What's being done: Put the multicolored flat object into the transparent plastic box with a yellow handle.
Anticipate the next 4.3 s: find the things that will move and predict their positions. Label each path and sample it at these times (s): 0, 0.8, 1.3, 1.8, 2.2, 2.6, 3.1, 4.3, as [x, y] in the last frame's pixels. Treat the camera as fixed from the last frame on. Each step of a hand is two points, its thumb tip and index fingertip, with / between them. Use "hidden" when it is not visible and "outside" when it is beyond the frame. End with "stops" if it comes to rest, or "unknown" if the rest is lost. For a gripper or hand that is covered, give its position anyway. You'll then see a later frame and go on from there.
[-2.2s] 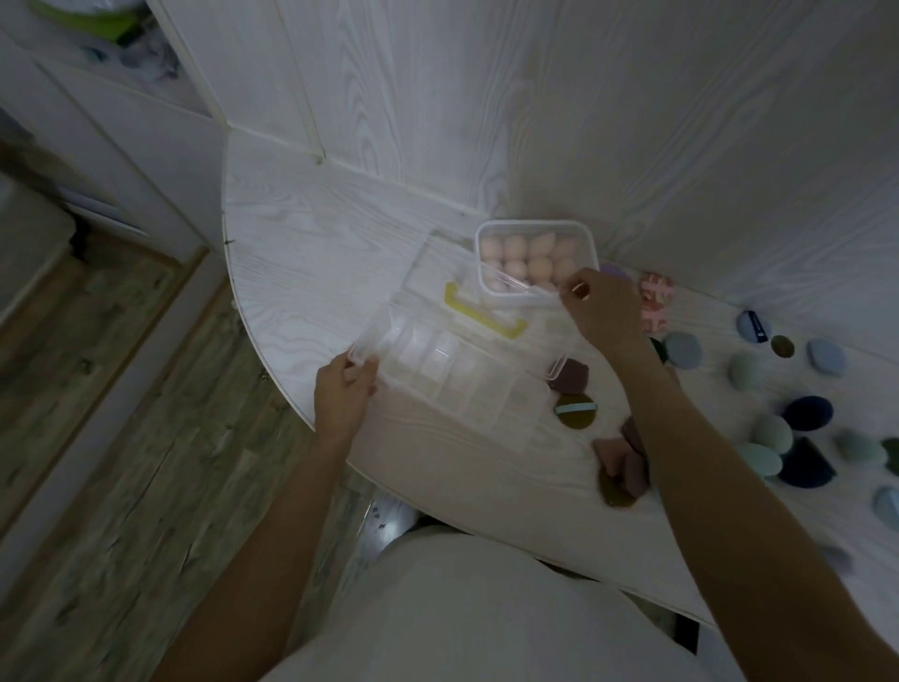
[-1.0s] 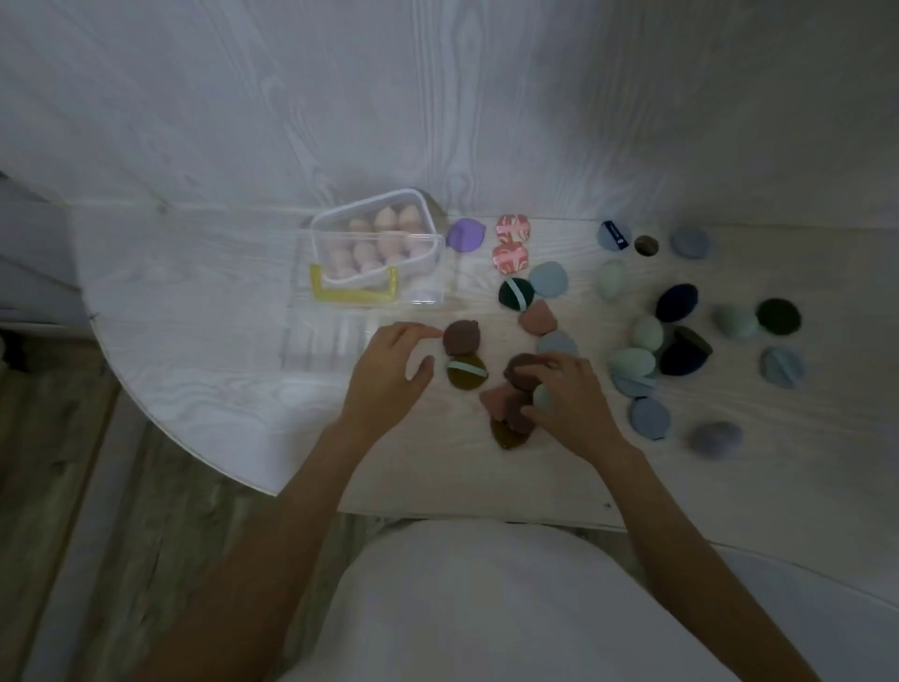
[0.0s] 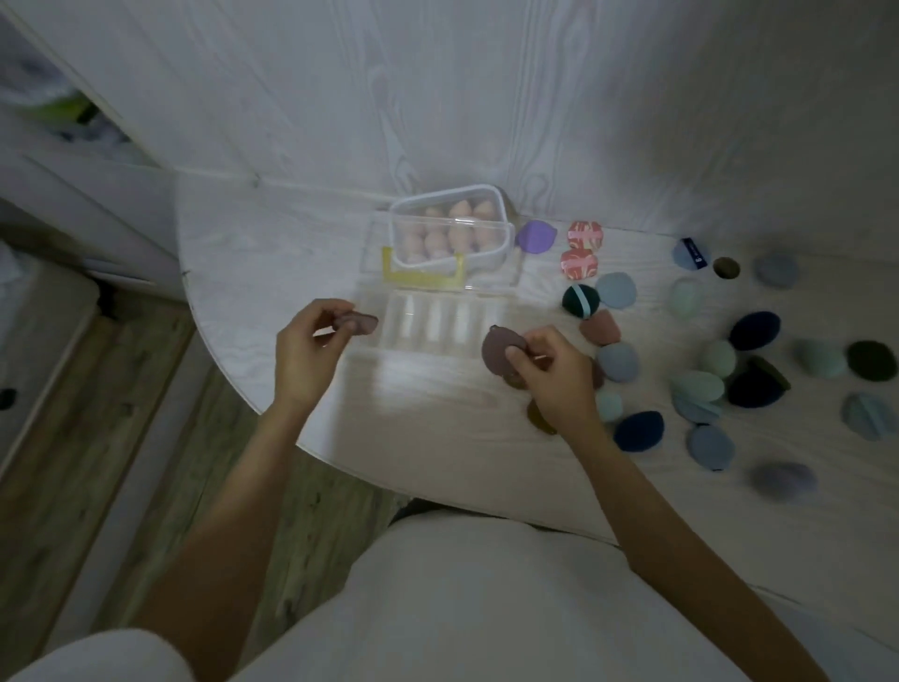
transparent box with yellow handle: [428, 293] [409, 305] [413, 312] stops
brown teardrop puff: [357, 323] [354, 361] [345, 360] [349, 376] [349, 375] [351, 382] stops
brown teardrop puff: [503, 350] [428, 331] [390, 339] [355, 367] [359, 376] stops
brown round puff: [596, 374] [596, 374] [596, 374] [596, 374] [596, 374] [596, 374] [584, 356] [359, 374]
left hand: [353, 323]/[354, 312] [335, 353]/[349, 361] [330, 353]/[342, 356] [337, 367]/[342, 365] [327, 369]/[350, 361] [366, 387]/[352, 380] [367, 388]/[359, 377] [348, 395]/[348, 366]
right hand: [511, 349]/[519, 349] [436, 332]/[449, 328] [397, 342]/[405, 340] [361, 369]/[364, 374] [418, 358]/[418, 352] [584, 370]/[597, 353] [588, 357]/[602, 341] [370, 378]/[364, 380]

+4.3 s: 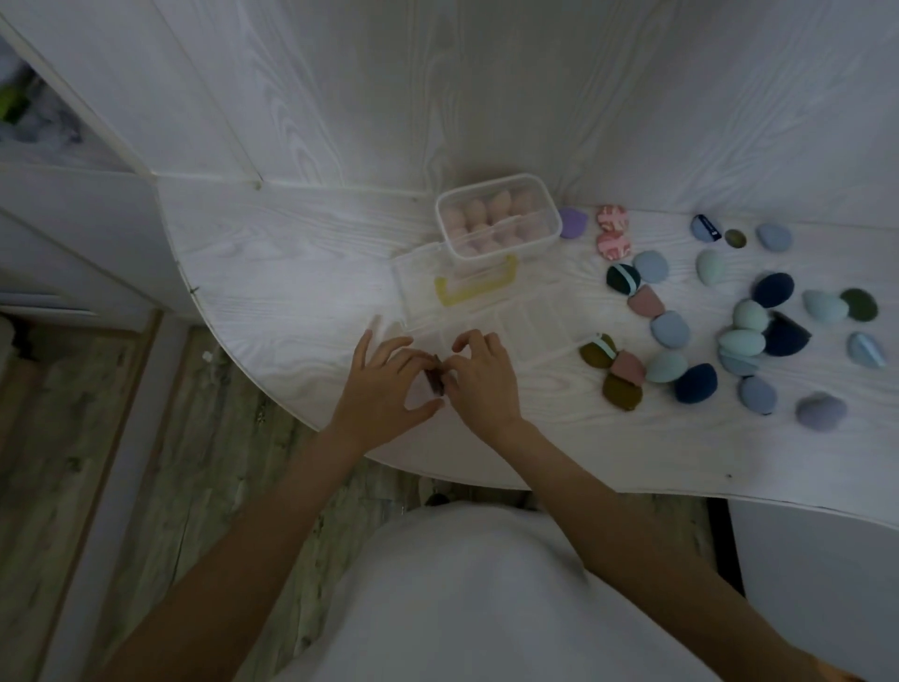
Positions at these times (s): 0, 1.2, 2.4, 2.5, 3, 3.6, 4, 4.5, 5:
olive puff with pale ribbon: [598, 350] [608, 360] [460, 376] stops
olive puff: [622, 392] [625, 376] [499, 340] [481, 346] [463, 358] [461, 375] [471, 363] stops
purple puff: [570, 222] [570, 222] [570, 222] [570, 222] [570, 222] [570, 222] [570, 222] [565, 222] [555, 298]
dusty pink triangular puff: [628, 367] [629, 355] [599, 308] stops
left hand: [442, 396]/[430, 367] [599, 353]/[603, 340] [451, 368]/[453, 371] [450, 370]/[451, 371] [448, 368]/[451, 363] [449, 370]/[451, 366] [477, 372]/[458, 359] [500, 375]/[468, 354] [474, 364]/[459, 363]
right hand: [452, 377]/[448, 380] [643, 388]/[644, 375] [508, 351]/[516, 350] [488, 354]/[497, 352] [476, 355]/[485, 374] [471, 375]/[478, 386] [605, 273]/[602, 264] [578, 229]/[576, 219] [562, 305]/[566, 288]

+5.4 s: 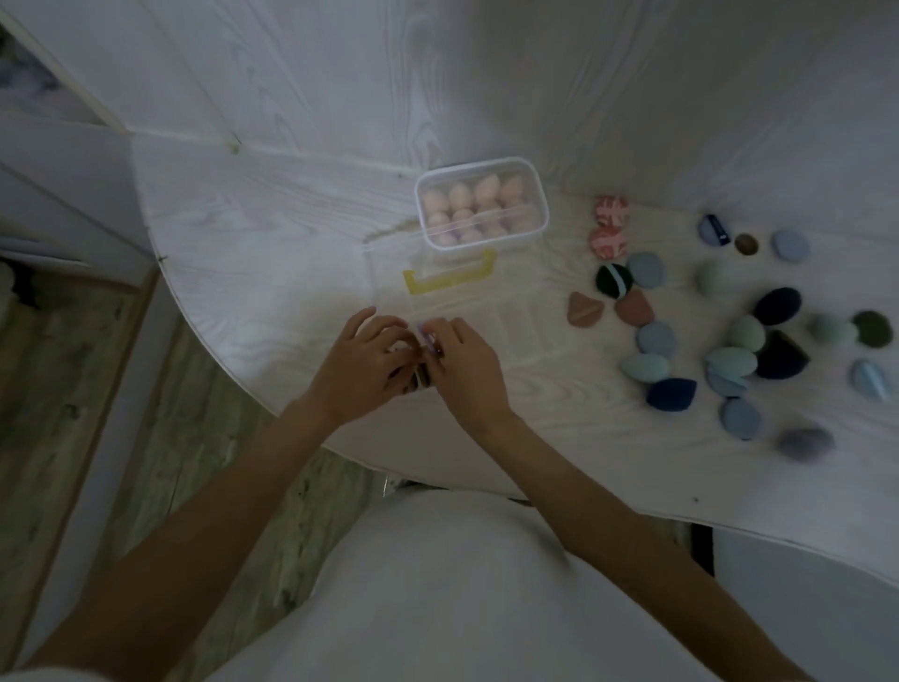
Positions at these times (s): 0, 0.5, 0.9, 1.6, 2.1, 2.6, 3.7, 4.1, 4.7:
transparent box with yellow handle: [461, 304] [461, 304] [461, 304] [461, 304] [461, 304] [461, 304] [461, 304] [462, 301] [488, 291]
purple puff: [433, 345] [430, 352] [436, 363] [455, 354] [471, 346] stops
dusty pink triangular puff: [583, 309] [583, 309] [583, 309] [583, 309] [606, 307] [439, 346] [441, 361] hidden hidden
dusty pink triangular puff: [634, 307] [634, 307] [634, 307] [634, 307] [637, 306] [553, 338] [449, 355] hidden hidden
left hand: [410, 361]/[413, 359] [406, 359]/[413, 356] [409, 353]/[416, 350] [608, 299]/[601, 275] [626, 310]/[612, 299] [455, 333]/[453, 332] [435, 348]/[443, 339] [463, 374]/[444, 353] [504, 358]/[477, 341]
right hand: [426, 349]/[428, 340] [438, 353]/[436, 346] [441, 362]/[432, 358] [690, 315]/[686, 308] [627, 302]/[648, 298] [562, 343]/[563, 337] [452, 360]/[457, 364] [578, 288]/[575, 284] [620, 245]/[621, 236]

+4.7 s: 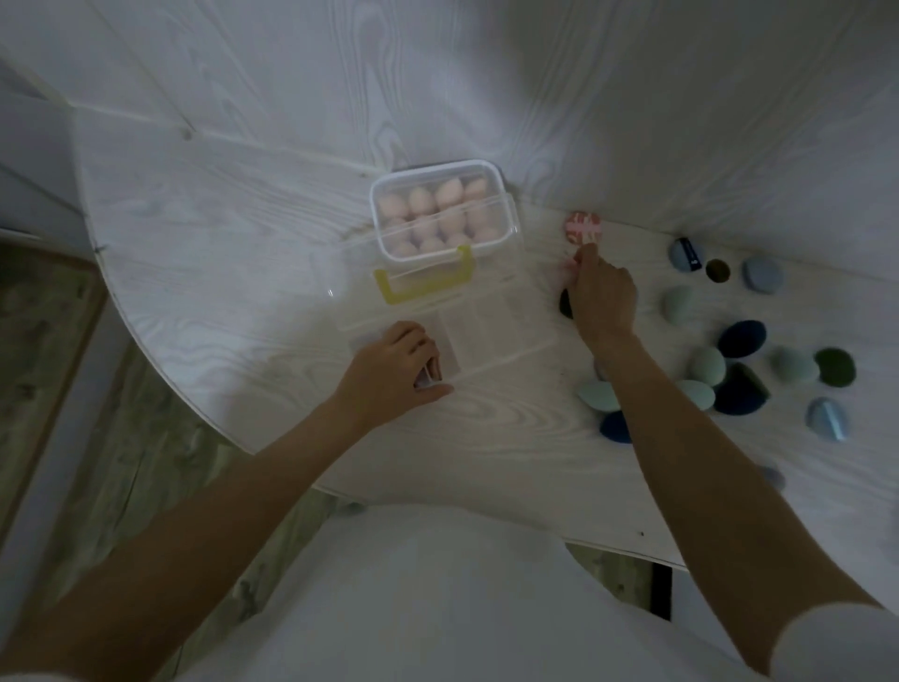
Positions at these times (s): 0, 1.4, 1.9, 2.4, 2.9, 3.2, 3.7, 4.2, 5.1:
transparent box with yellow handle: [442, 307] [461, 302] stops
pink patterned puff: [576, 263] [452, 353] [454, 352] [454, 352] [454, 352] [454, 352] hidden hidden hidden
pink patterned puff: [583, 228] [583, 228] [589, 232] [605, 262] [431, 306] [435, 310] [455, 355] [456, 362] [455, 368]
left hand: [452, 380]/[426, 360] [495, 285]/[503, 277] [583, 230]/[591, 215] [628, 258]/[602, 251] [421, 305]/[427, 294] [424, 308]/[432, 297] [458, 347]/[460, 350] [450, 364]/[452, 357] [462, 349]/[467, 350]
right hand: [584, 265]/[588, 255] [460, 358]/[460, 357] [566, 326]/[573, 315] [556, 337]/[564, 321] [462, 381]/[464, 363] [451, 380]/[456, 375] [453, 378]/[453, 374] [455, 380]/[455, 373] [494, 386]/[488, 375]

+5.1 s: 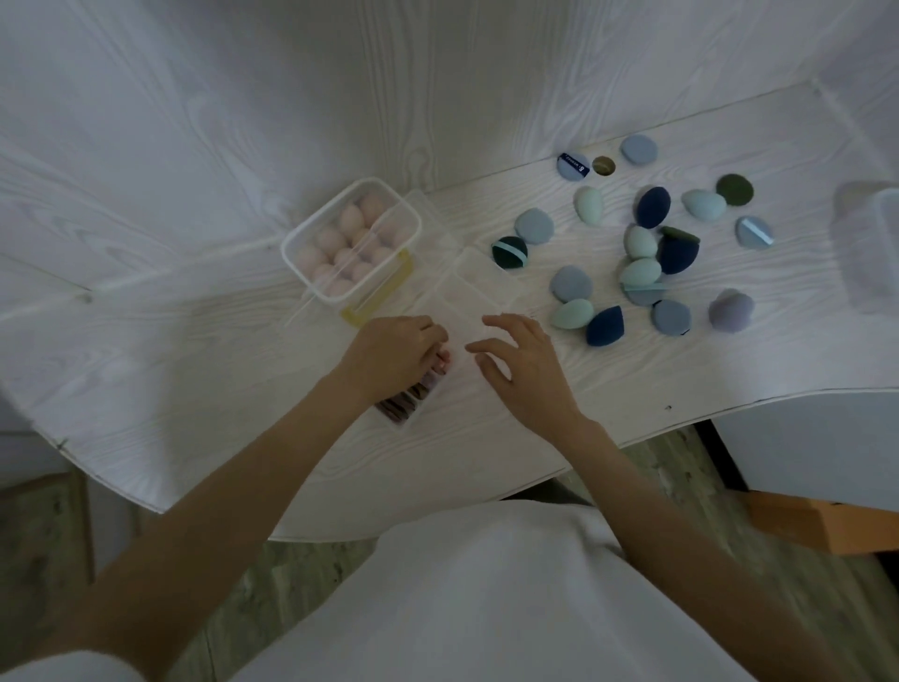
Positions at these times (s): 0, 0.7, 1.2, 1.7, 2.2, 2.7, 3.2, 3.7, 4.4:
transparent box with yellow handle: [413, 302] [413, 302] [413, 302] [413, 302] [413, 302] [411, 299] [451, 269] [447, 276] [447, 276]
light blue round puff: [534, 225] [532, 230] [491, 268] [463, 309] [441, 341] [475, 329] stops
gray-blue round puff: [570, 284] [559, 290] [554, 276] [470, 315] [449, 336] [479, 324] stops
blue puff with navy ribbon: [573, 164] [573, 164] [573, 164] [573, 164] [573, 164] [573, 164] [566, 165] [519, 250] [493, 306]
left hand: [437, 339]/[442, 338] [532, 231]/[520, 202] [484, 259]/[493, 251] [436, 340]/[443, 334] [436, 340]/[438, 325] [472, 346]/[444, 331] [510, 318]/[480, 298] [507, 318]/[480, 306] [485, 315]/[476, 300]
right hand: [481, 353]/[471, 349] [580, 267]/[572, 247] [579, 265]/[583, 261] [484, 318]/[493, 314] [458, 336]/[462, 334] [552, 231]/[543, 218] [555, 189]/[558, 170] [524, 250]/[528, 233] [496, 301]/[493, 298]

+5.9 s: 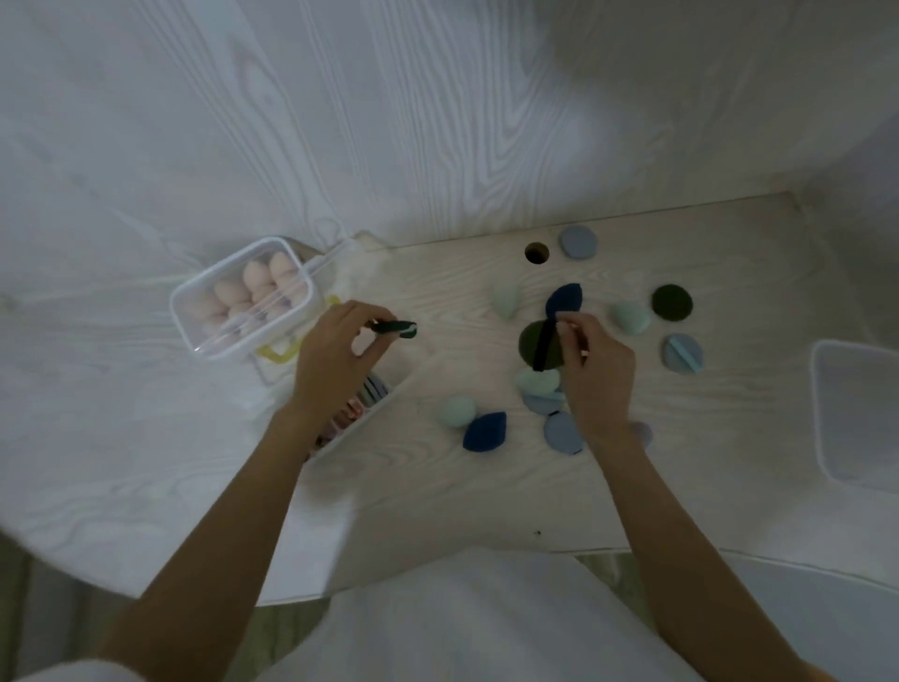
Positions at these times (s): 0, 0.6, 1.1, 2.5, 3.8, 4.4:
dark green puff with pale ribbon: [395, 329] [393, 377] [392, 375] [381, 364] stops
green puff with black ribbon: [541, 345] [406, 350] [393, 373] [386, 360] stops
green round puff: [671, 302] [671, 302] [671, 302] [741, 329] [379, 358] [381, 361]
blue puff with light blue ribbon: [681, 353] [681, 353] [681, 353] [690, 354] [309, 368] [313, 362]
left hand: [391, 329]/[388, 318] [370, 373]/[379, 370] [364, 370]/[372, 367] [672, 348]/[678, 324] [298, 376]/[293, 357] [306, 369]/[301, 349]
right hand: [568, 323]/[562, 317] [419, 355]/[413, 344] [394, 376]/[395, 372] [742, 329]/[748, 307] [382, 364]/[385, 356] [385, 364]/[383, 348]

